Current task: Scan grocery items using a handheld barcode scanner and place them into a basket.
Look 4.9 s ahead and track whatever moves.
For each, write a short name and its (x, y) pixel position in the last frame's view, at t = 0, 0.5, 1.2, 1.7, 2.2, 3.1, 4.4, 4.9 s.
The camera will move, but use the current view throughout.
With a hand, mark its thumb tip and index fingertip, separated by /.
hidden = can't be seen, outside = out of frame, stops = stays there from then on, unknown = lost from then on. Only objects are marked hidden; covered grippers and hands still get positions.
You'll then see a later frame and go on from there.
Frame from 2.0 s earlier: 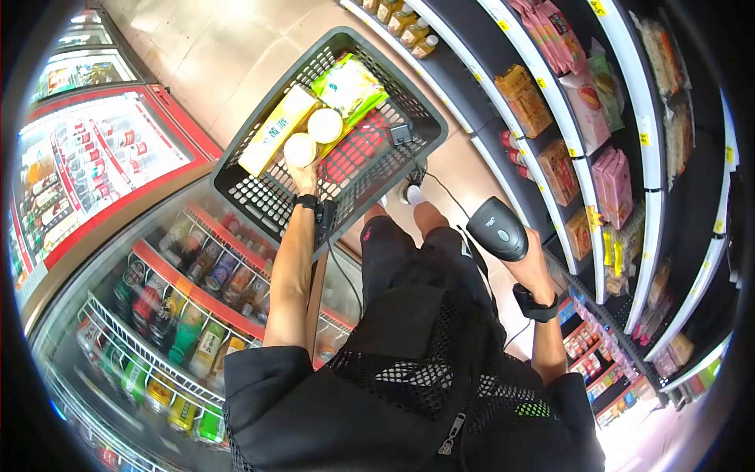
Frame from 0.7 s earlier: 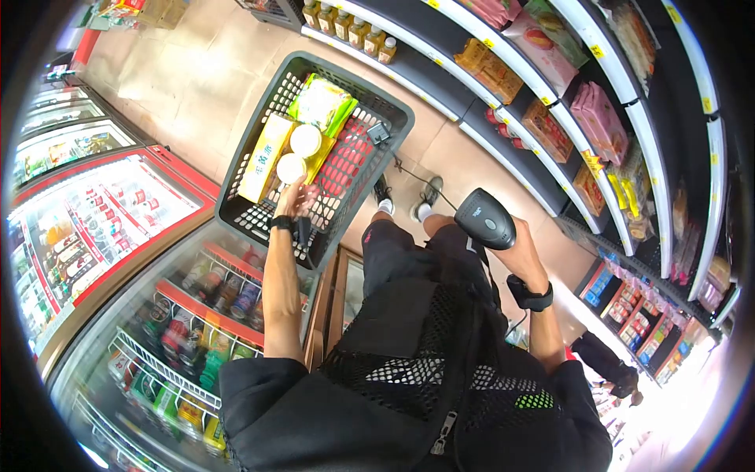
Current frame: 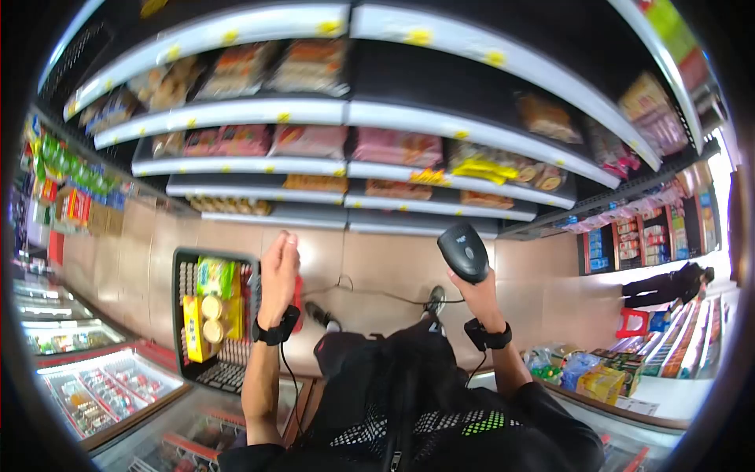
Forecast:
black handheld barcode scanner: (464, 253) (604, 236) (595, 255) (573, 266) (515, 297) (308, 330) (223, 301) (219, 300)
yellow milk tea cup: hidden (669, 121) (665, 113) (677, 193) (456, 288) (201, 379) (205, 358) (214, 363)
left hand: (292, 237)/(292, 258) (621, 159)/(621, 133) (652, 125)/(648, 86) (646, 196)/(673, 166) (451, 298)/(427, 272) (220, 377)/(209, 374) (209, 348)/(218, 351) (220, 354)/(225, 359)
right hand: (448, 275)/(453, 265) (595, 249)/(596, 243) (590, 271)/(591, 261) (569, 280)/(574, 256) (523, 313)/(511, 286) (322, 336)/(297, 323) (226, 311)/(221, 297) (222, 306)/(218, 296)

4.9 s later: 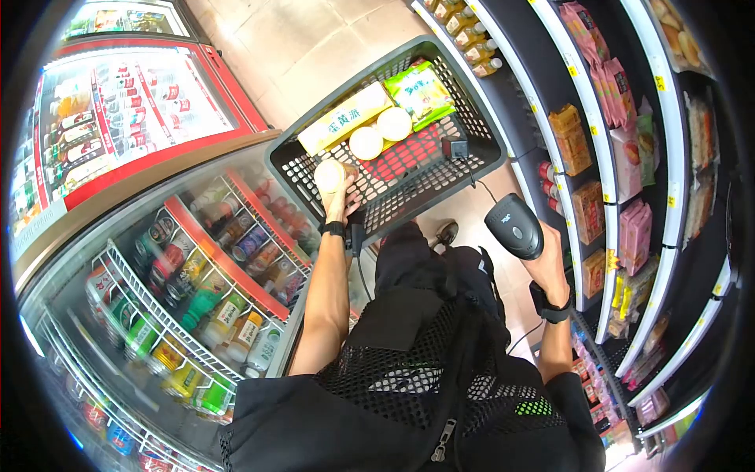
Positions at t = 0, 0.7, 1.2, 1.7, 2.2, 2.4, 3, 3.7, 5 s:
black handheld barcode scanner: (516, 227) (526, 243) (531, 254) (573, 308) (594, 384) (603, 385) (605, 384) (599, 391) (587, 374)
yellow milk tea cup: (332, 176) (336, 163) (344, 160) stops
purple milk tea multipack: (652, 403) (652, 403) (652, 403) (652, 403) (652, 403) (652, 403) (652, 403) (646, 412) (615, 380)
left hand: (351, 176)/(341, 176) (353, 161)/(343, 163) (359, 170)/(350, 174) (426, 192)/(416, 186) (595, 314)/(597, 310) (614, 334)/(616, 329) (652, 416)/(672, 399) (638, 418)/(654, 422) (592, 410)/(600, 395)
right hand: (515, 239)/(519, 223) (526, 254)/(533, 235) (528, 269)/(535, 247) (563, 320)/(578, 304) (586, 387)/(593, 382) (597, 386)/(600, 384) (598, 387)/(604, 382) (590, 396)/(598, 389) (578, 381)/(586, 372)

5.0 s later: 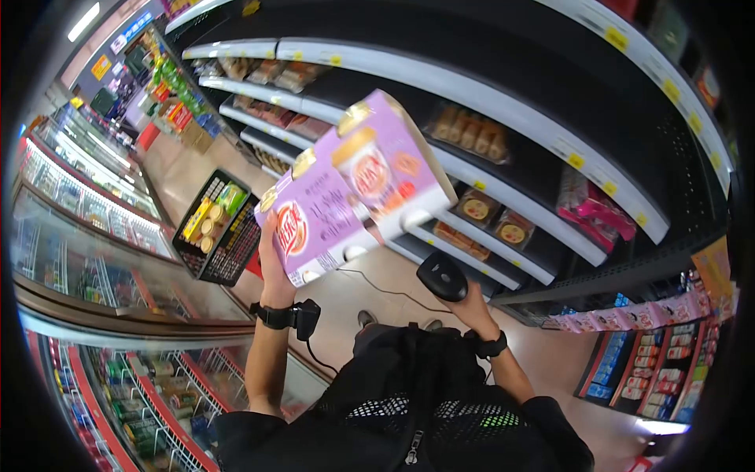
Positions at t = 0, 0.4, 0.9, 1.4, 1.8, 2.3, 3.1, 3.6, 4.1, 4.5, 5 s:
black handheld barcode scanner: (442, 277) (334, 252) (284, 228) (302, 196) (276, 179) (227, 170) (215, 174) (213, 176) (216, 179) (224, 181) (223, 178)
purple milk tea multipack: (354, 189) (279, 197) (262, 231) (217, 205) (188, 189) (215, 205) (220, 223) (221, 224) (235, 248) (237, 248) (237, 239)
left hand: (271, 213)/(290, 201) (228, 226)/(250, 216) (220, 252)/(237, 246) (200, 212)/(182, 216) (188, 198)/(164, 195) (210, 218)/(197, 206) (211, 234)/(202, 230) (211, 238)/(202, 229) (223, 262)/(221, 252) (232, 259)/(228, 245) (229, 250)/(226, 239)
right hand: (438, 299)/(441, 280) (342, 272)/(330, 237) (285, 245)/(282, 226) (306, 209)/(301, 195) (280, 186)/(275, 175) (226, 176)/(227, 166) (214, 179)/(216, 171) (212, 182)/(215, 173) (214, 185)/(217, 175) (221, 187)/(225, 177) (220, 186)/(225, 174)

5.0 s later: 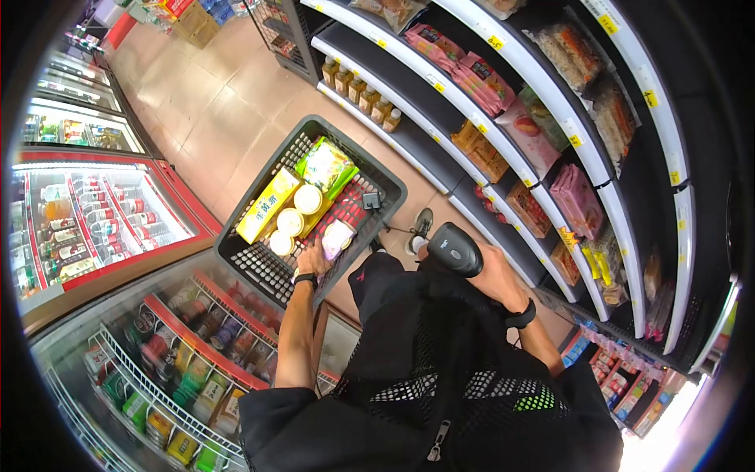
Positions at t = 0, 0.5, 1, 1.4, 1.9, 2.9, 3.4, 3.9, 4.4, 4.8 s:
black handheld barcode scanner: (455, 250) (454, 243) (452, 236) (476, 203) (494, 160) (378, 205) (360, 229) (381, 223) (375, 217) (373, 214)
purple milk tea multipack: (335, 242) (347, 226) (336, 193) stops
white and blue bread packet: (389, 11) (389, 11) (389, 11) (389, 11) (370, 9) (300, 220) (306, 268) (335, 222) (334, 218) (330, 213)
left hand: (329, 263)/(317, 242) (346, 245)/(333, 226) (350, 212)/(348, 207) (396, 25)/(373, 6) (393, 6)/outside (260, 240)/(299, 206) (286, 279)/(291, 255) (328, 246)/(325, 217) (335, 238)/(318, 210) (323, 234)/(314, 213)

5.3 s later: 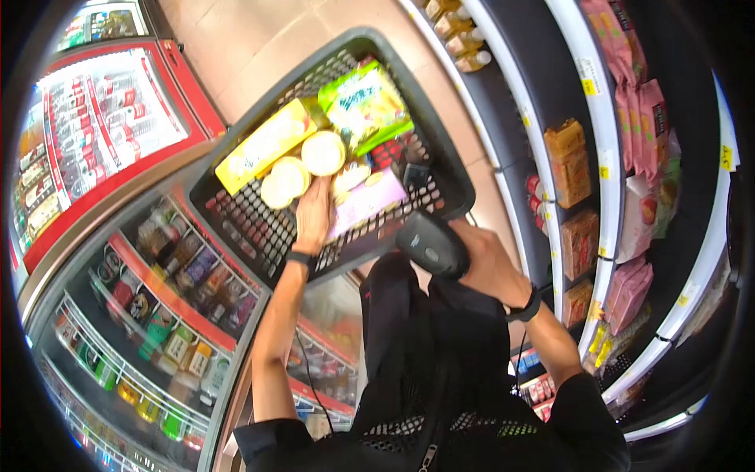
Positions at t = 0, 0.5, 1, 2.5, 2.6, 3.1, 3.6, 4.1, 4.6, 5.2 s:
black handheld barcode scanner: (433, 245) (475, 228) (573, 270) (451, 235) (450, 235) (447, 223) (456, 211) (468, 199) (501, 184) (507, 188)
white and blue bread packet: hidden hidden outside (310, 183) (296, 211) (338, 225) (355, 202) (353, 194) (369, 196) (369, 196)
left hand: (327, 197)/(327, 174) (435, 75)/(420, 48) outside (254, 231)/(292, 201) (253, 247)/(269, 220) (347, 238)/(327, 222) (346, 231)/(339, 185) (358, 222)/(335, 186) (434, 417)/(447, 403) (486, 421)/(509, 420)
right hand: (451, 262)/(444, 233) (484, 253)/(487, 217) (567, 295)/(585, 261) (462, 267)/(450, 229) (457, 262)/(447, 220) (449, 251)/(444, 206) (461, 233)/(456, 188) (472, 222)/(470, 188) (492, 216)/(507, 185) (501, 217)/(502, 194)

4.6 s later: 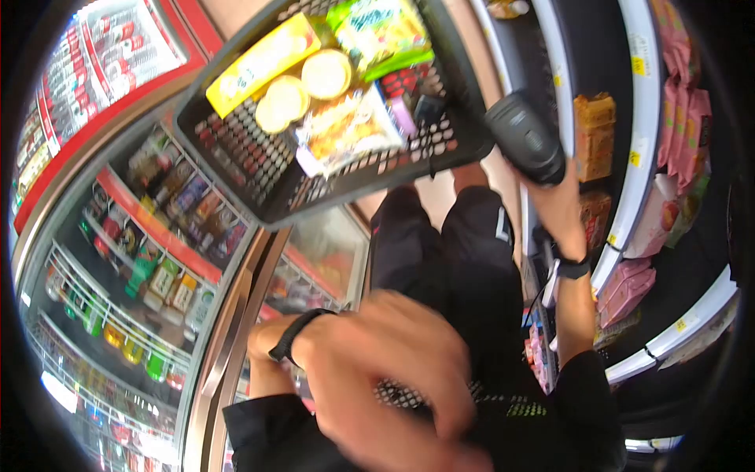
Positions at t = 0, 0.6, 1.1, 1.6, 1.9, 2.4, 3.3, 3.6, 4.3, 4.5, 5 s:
black handheld barcode scanner: (526, 138) (533, 144) (569, 192) (589, 251) (604, 253) (606, 242) (505, 182) (404, 205) (351, 216) (357, 216) (397, 213)
white and blue bread packet: hidden hidden hidden hidden hidden hidden (298, 157) (324, 171) (309, 155) (286, 157) (314, 105)
left hand: (412, 422)/(430, 411) (471, 435)/(496, 439) unknown
right hand: (511, 171)/(534, 140) (520, 174)/(526, 149) (557, 219)/(567, 193) (572, 269)/(583, 256) (588, 267)/(597, 255) (588, 263)/(602, 245) (495, 213)/(507, 160) (421, 221)/(410, 180) (380, 231)/(362, 197) (377, 233)/(370, 197) (409, 236)/(405, 197)

